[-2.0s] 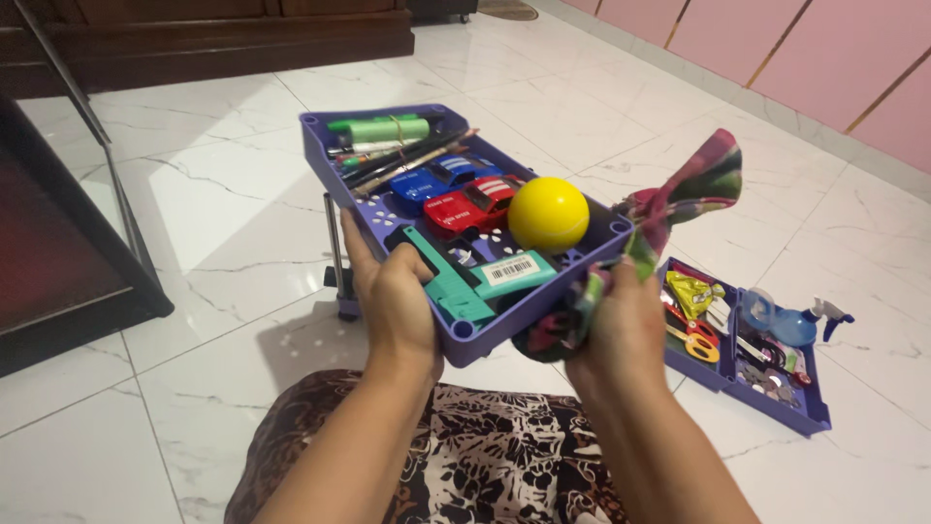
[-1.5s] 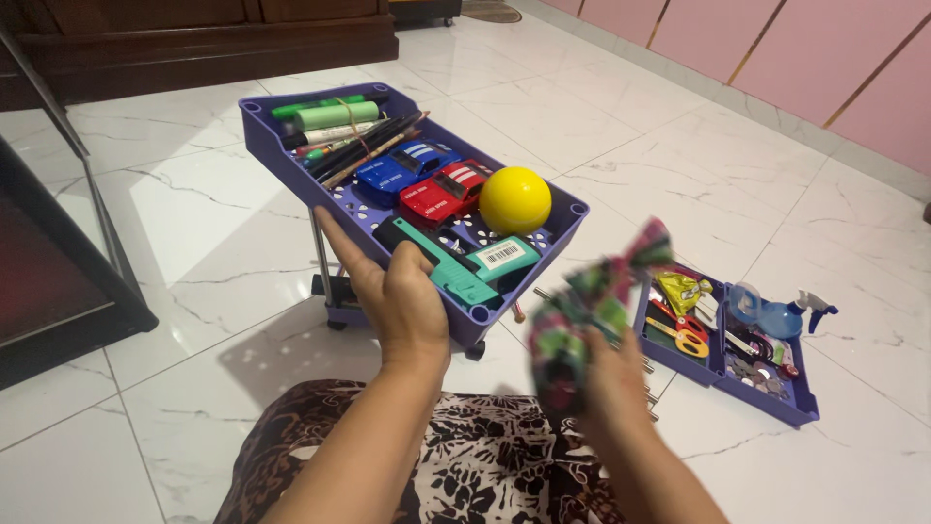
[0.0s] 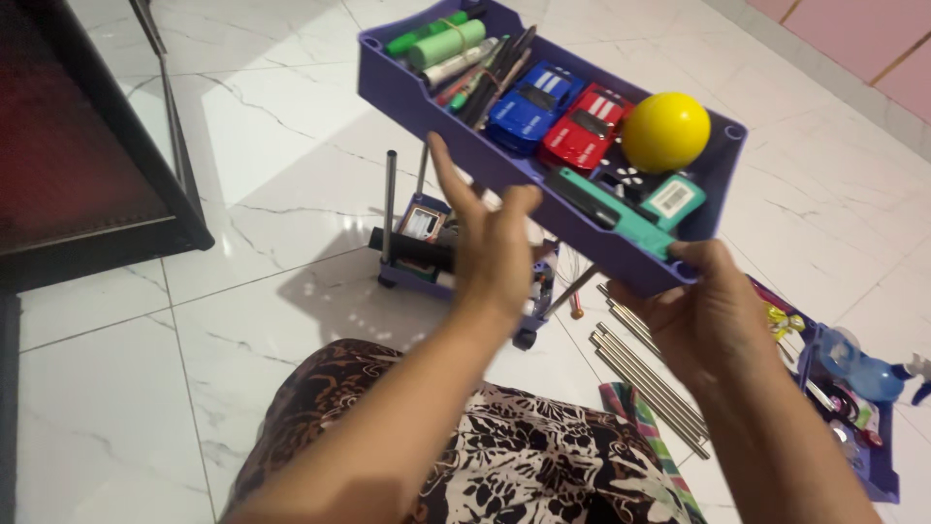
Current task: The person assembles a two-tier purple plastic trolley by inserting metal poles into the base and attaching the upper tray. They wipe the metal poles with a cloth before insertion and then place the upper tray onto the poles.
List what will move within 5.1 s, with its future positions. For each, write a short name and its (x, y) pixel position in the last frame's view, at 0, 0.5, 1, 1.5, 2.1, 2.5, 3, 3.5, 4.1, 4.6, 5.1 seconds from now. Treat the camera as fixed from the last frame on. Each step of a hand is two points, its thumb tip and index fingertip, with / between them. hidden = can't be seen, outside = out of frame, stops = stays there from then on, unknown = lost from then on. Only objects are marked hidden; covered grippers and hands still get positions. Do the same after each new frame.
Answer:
purple tray with toy cars, ball and pens: (550, 138) (546, 135) (536, 133) (533, 131) (532, 134) (529, 132) (527, 131) (528, 132) (513, 120) (542, 118) (542, 115)
purple wheeled trolley base with metal poles: (444, 262) (444, 262) (444, 262) (444, 262) (444, 262) (444, 262) (444, 262) (444, 262) (444, 262) (609, 230) (595, 232)
left hand: (523, 192)/(429, 138) (368, 150)/(381, 138) (378, 92)/(394, 132) (394, 94)/(407, 131) (396, 100)/(407, 129) (393, 102)/(405, 131) (393, 103)/(403, 130) (389, 109)/(371, 125) (621, 196)/(609, 206) (618, 190)/(611, 204) (613, 183)/(608, 196)
right hand: (673, 246)/(656, 227) (667, 213)/(648, 203) (656, 199)/(639, 195) (660, 190)/(636, 198) (654, 197)/(635, 209) (651, 191)/(635, 210) (657, 180)/(638, 202) (652, 177)/(631, 195) (643, 178)/(613, 188) (609, 245)/(613, 226) (602, 239)/(597, 221)

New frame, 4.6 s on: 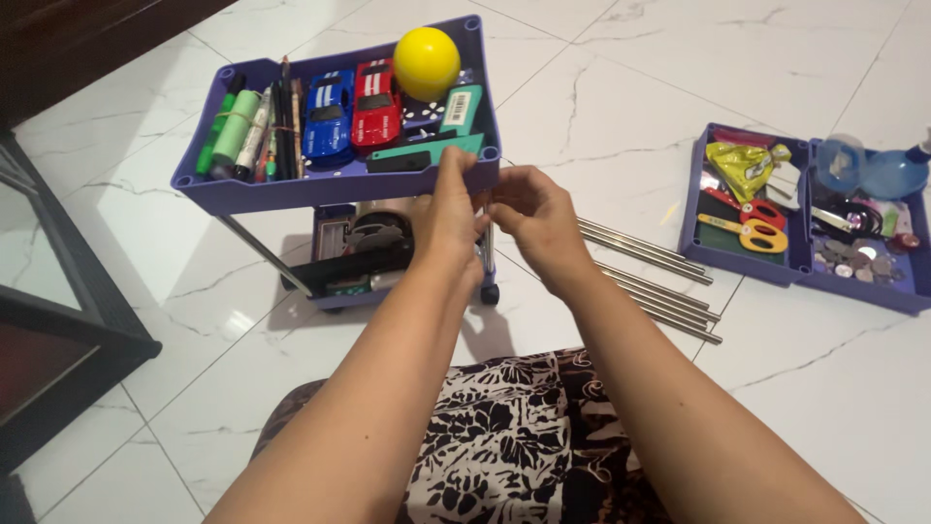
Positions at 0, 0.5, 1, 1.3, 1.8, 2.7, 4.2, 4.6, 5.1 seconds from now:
purple tray with toy cars, ball and pens: (346, 119) (343, 117) (348, 117) (347, 118) (346, 119) (347, 118) (295, 150) (272, 169) (275, 176)
purple wheeled trolley base with metal poles: (390, 255) (384, 253) (388, 250) (387, 251) (387, 251) (385, 253) (340, 282) (324, 290) (322, 294)
left hand: (465, 155)/(473, 169) (457, 149)/(465, 162) (466, 157)/(476, 178) (464, 154)/(475, 174) (459, 153)/(468, 167) (462, 158)/(470, 171) (410, 198)/(438, 214) (361, 257)/(400, 245) (408, 265)/(416, 254)
right hand: (493, 211)/(490, 188) (485, 205)/(476, 187) (485, 206)/(469, 202) (484, 204)/(469, 201) (486, 198)/(470, 189) (488, 204)/(474, 193) (438, 186)/(443, 227) (392, 213)/(398, 249) (390, 217)/(407, 252)

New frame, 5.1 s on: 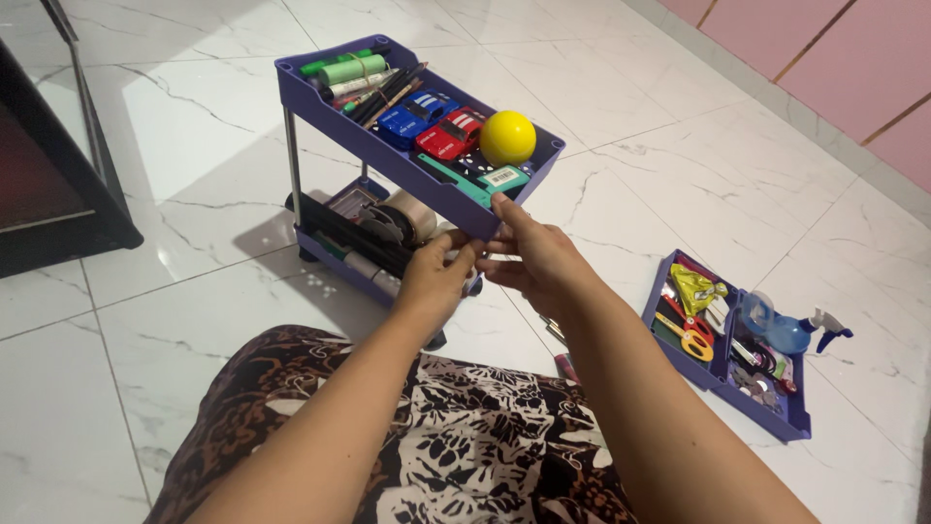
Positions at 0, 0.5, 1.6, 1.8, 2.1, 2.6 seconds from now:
purple wheeled trolley base with metal poles: (378, 245) (378, 232) (380, 224) stops
left hand: (479, 245)/(481, 241) (482, 251)/(486, 249) (498, 229)/(507, 222) stops
right hand: (498, 199)/(484, 234) (504, 205)/(488, 238) (522, 185)/(503, 211) (525, 183)/(505, 213) (524, 176)/(503, 214) (520, 177)/(506, 214)

